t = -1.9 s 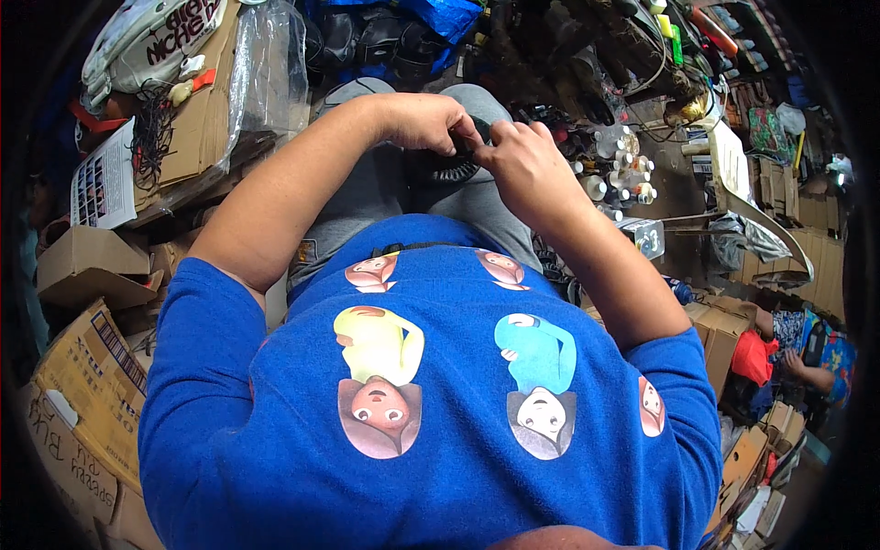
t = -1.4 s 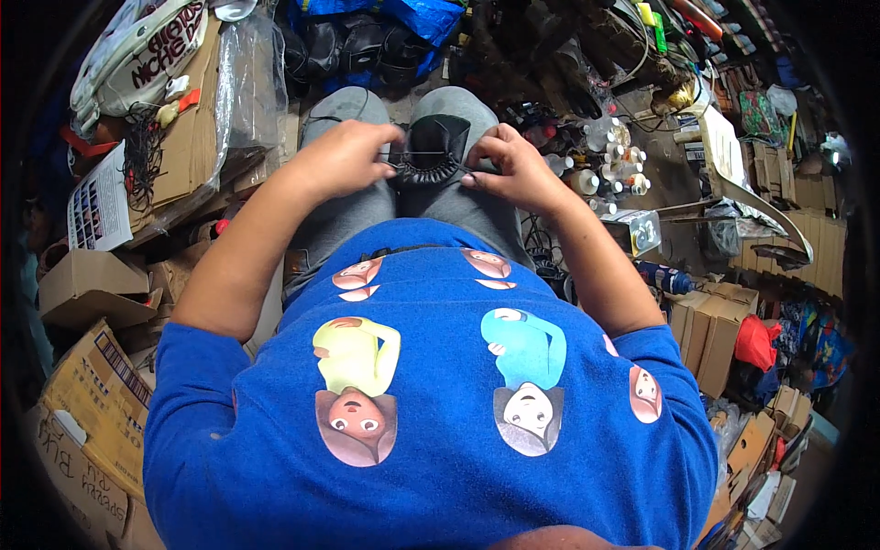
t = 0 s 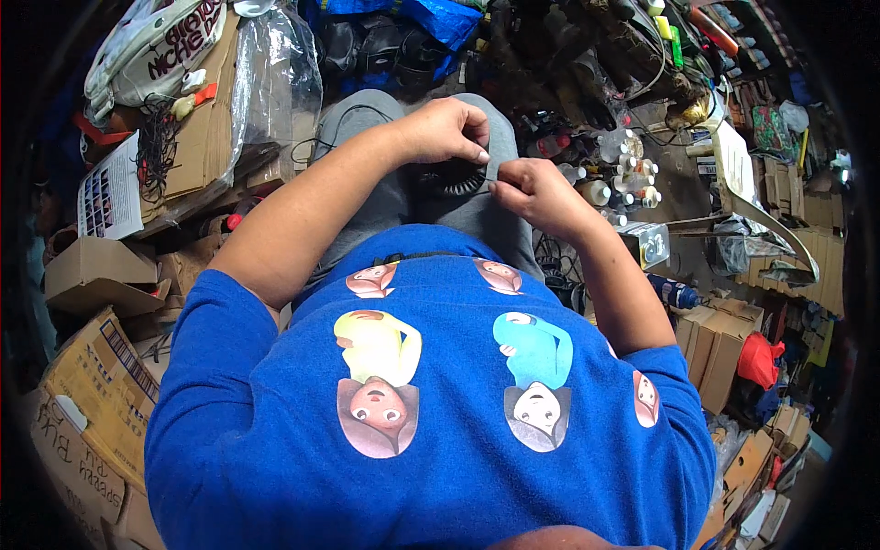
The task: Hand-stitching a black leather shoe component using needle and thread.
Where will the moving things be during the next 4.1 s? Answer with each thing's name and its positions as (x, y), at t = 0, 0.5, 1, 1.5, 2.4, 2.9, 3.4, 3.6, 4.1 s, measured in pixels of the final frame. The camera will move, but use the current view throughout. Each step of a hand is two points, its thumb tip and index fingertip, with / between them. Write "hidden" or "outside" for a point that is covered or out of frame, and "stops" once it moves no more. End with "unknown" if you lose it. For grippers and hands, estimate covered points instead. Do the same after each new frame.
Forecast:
black thread: (344, 115) (510, 206) (505, 194) (449, 158) (349, 106) (345, 115) (345, 114) (345, 113) (354, 121)
steel sewing needle: (490, 180) (482, 164) (480, 165) (476, 161) (477, 160) (467, 156) (469, 159) (469, 159) (477, 160)
steel sewing needle: hidden hidden hidden hidden hidden (445, 171) (453, 155) (455, 155) hidden
left hand: (483, 163)/(478, 149) (467, 152)/(478, 146) (463, 153)/(480, 150) (470, 150)/(482, 148) (468, 151)/(481, 143) (414, 165)/(432, 155) (431, 158)/(448, 151) (430, 157)/(448, 152) (447, 158)/(461, 152)
right hand: (492, 189)/(514, 196) (509, 179)/(498, 168) (503, 179)/(490, 165) (497, 177)/(488, 164) (495, 170)/(489, 158) (495, 183)/(483, 166) (503, 167)/(482, 158) (506, 168)/(483, 156) (495, 173)/(479, 157)

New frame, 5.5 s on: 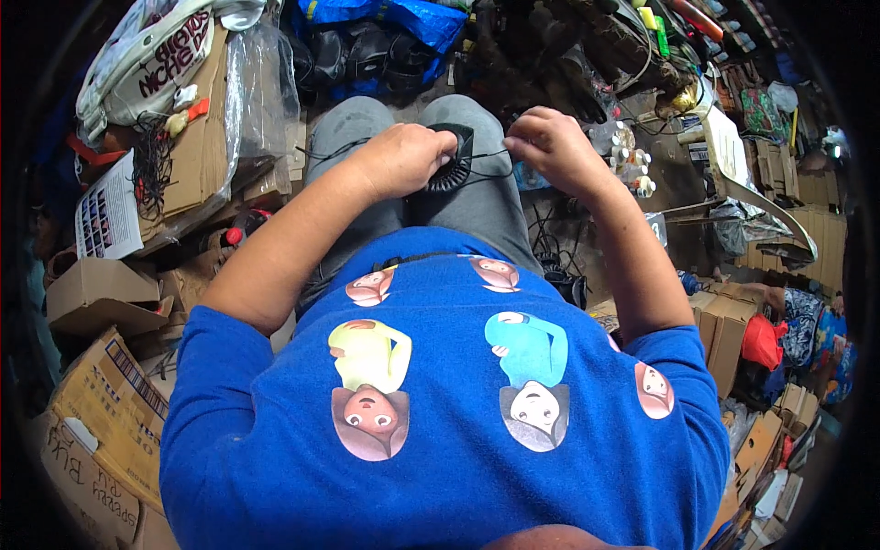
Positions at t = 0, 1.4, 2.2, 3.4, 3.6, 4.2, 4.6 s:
black thread: (490, 155) (457, 160) (416, 149) (331, 127) (333, 128) (483, 161) (429, 144)
steel sewing needle: hidden hidden (578, 175) (469, 161) (470, 162) (445, 161) hidden
left hand: (443, 161)/(443, 156) (407, 166)/(415, 161) (226, 160)/(224, 150) (457, 162)/(468, 153) (456, 166)/(471, 157) (427, 168)/(429, 141) (314, 62)/(345, 84)
right hand: (511, 143)/(514, 136) (502, 160)/(501, 160) (583, 186)/(579, 173) (493, 174)/(481, 161) (499, 175)/(482, 165) (504, 165)/(506, 172) (574, 183)/(576, 189)

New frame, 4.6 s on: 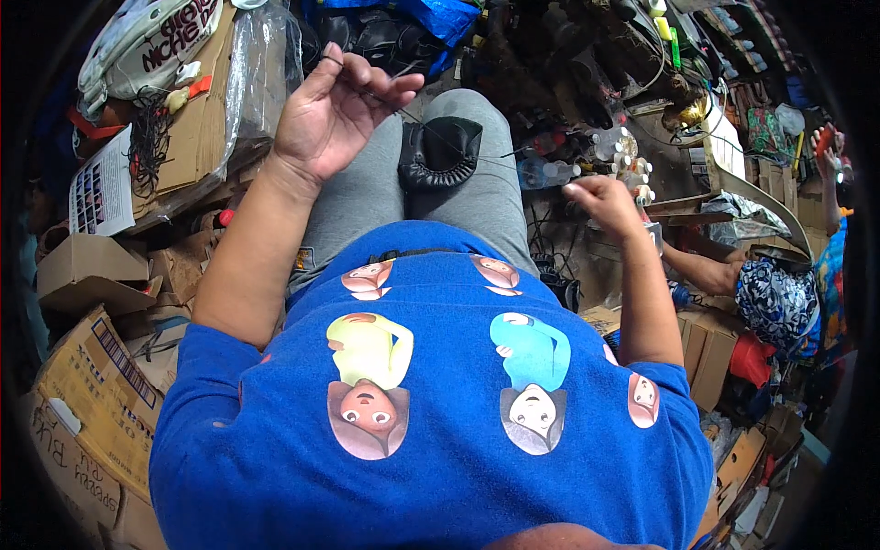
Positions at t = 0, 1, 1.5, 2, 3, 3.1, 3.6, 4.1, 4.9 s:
black thread: (433, 135) (328, 126) (366, 187) (370, 185) (378, 183) (377, 183) (374, 183) (321, 127) (324, 125)
steel sewing needle: hidden hidden (479, 161) (483, 168) (480, 159) (478, 158) (470, 156) (460, 152) (469, 159)
left hand: (321, 44)/(352, 67) (428, 187)/(440, 167) (470, 153)/(470, 137) (461, 150)/(478, 145) (463, 153)/(479, 148) (462, 154)/(478, 147) (459, 148)/(475, 136) (411, 162)/(425, 153) (426, 156)/(444, 149)
right hand: (576, 186)/(577, 192) (465, 150)/(478, 159) (482, 177)/(499, 191) (501, 178)/(494, 169) (495, 166)/(485, 160) (491, 167)/(482, 161) (479, 167)/(475, 151) (493, 183)/(477, 164) (501, 171)/(477, 158)

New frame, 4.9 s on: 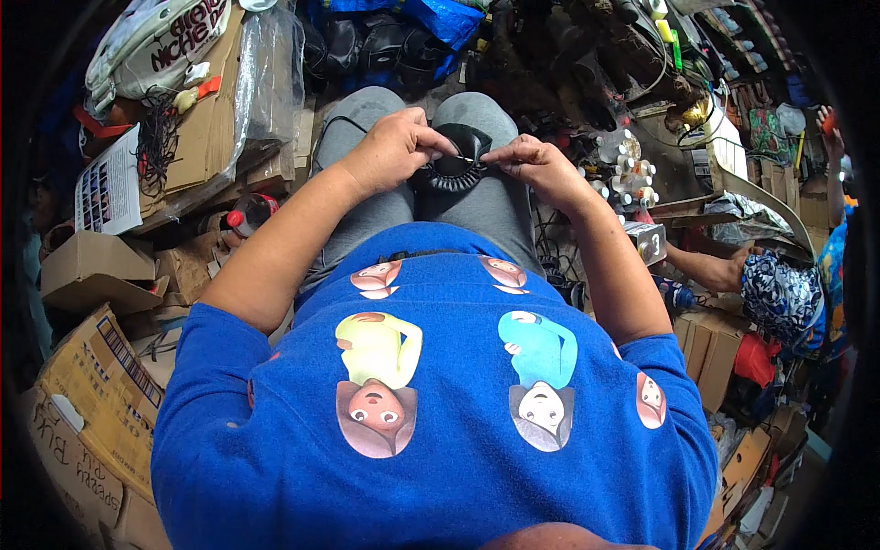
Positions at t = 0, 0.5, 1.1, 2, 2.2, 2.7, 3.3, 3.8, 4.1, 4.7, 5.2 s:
black leather shoe piece: (457, 157) (455, 157) (455, 157) (456, 161) (459, 163) (441, 168) (436, 172) (436, 172) (431, 176) stops
black thread: (334, 126) (333, 128) (337, 126) (500, 174) (501, 147) (456, 170) (465, 115) (407, 164) (486, 173) stops
steel sewing needle: (461, 157) (460, 157) (455, 156) (499, 167) (499, 160) (498, 138) (496, 99) (483, 140) (478, 154) (460, 164) hidden
left hand: (434, 158)/(452, 151) (437, 159)/(455, 153) (444, 163)/(458, 151) (444, 156)/(447, 154) (448, 158)/(449, 155) (407, 171)/(417, 165) (448, 203)/(443, 222) (121, 177)/(112, 153) (448, 167)/(457, 139) (447, 162)/(454, 155) (438, 168)/(456, 158)
right hand: (507, 173)/(484, 161) (507, 175)/(484, 159) (493, 179)/(480, 159) (522, 187)/(528, 185) (531, 136)/(538, 132) (494, 172)/(490, 167) (512, 124)/(496, 154) (624, 217)/(617, 207) (501, 164)/(495, 152) (477, 172)/(468, 161) (479, 166)/(463, 165)

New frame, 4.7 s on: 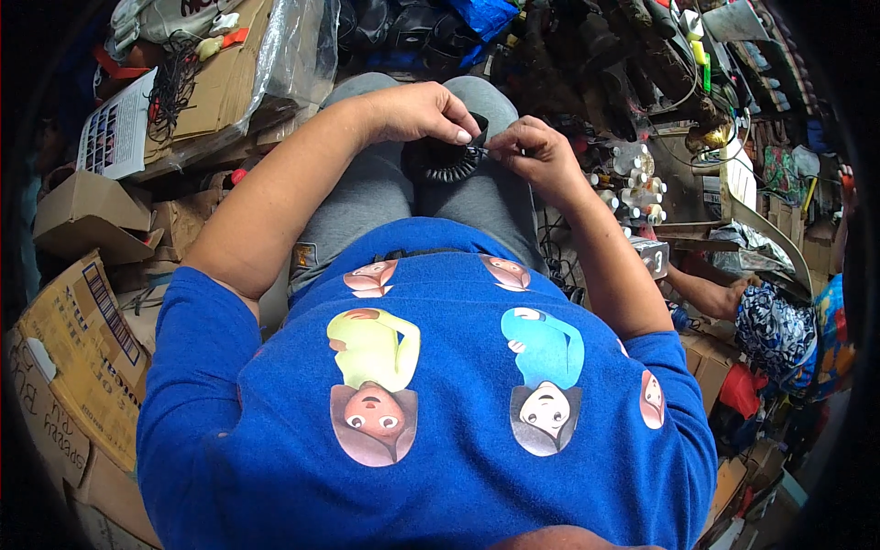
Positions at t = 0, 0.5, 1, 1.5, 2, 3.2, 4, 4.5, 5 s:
black thread: (503, 162) (505, 156) (508, 148) (434, 132) (392, 189) (365, 196) (365, 197) (385, 185) (368, 195)
steel sewing needle: hidden hidden hidden hidden hidden (490, 164) (476, 148) (492, 151) (485, 147)
left hand: (468, 144)/(475, 138) (458, 149)/(476, 142) (414, 155)/(417, 139) (294, 40)/(292, 75) (325, 67)/(332, 38) (467, 142)/(479, 136) (469, 140)/(481, 135) (472, 144)/(484, 137) (468, 136)/(477, 129)
right hand: (496, 159)/(489, 147) (500, 153)/(483, 149) (699, 175)/(681, 159) (565, 205)/(573, 218) (537, 143)/(537, 147) (508, 165)/(496, 154) (499, 165)/(492, 154) (503, 153)/(494, 149) (499, 156)/(492, 145)

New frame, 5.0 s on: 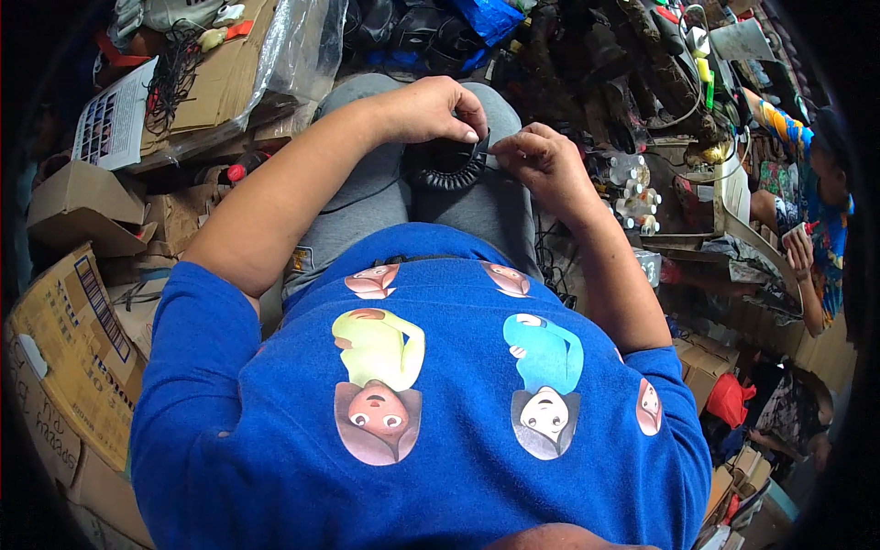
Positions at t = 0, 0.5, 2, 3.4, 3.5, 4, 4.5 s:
black leather shoe piece: (447, 159) (454, 153) (462, 157) (463, 150) (456, 144) stops
black thread: (369, 197) (328, 127) (335, 129) (466, 149) (454, 153) (446, 147) (437, 142)
left hand: (471, 142)/(481, 136) (424, 150)/(438, 139) (454, 153)/(462, 145) (436, 152)/(443, 147) (390, 148)/(403, 141) (481, 185)/(475, 197) (176, 115)/(174, 98)
right hand: (501, 164)/(495, 153) (502, 177)/(490, 158) (487, 163)/(481, 149) (503, 160)/(497, 155) (522, 160)/(518, 157) (520, 113)/(504, 127) (629, 226)/(627, 213)

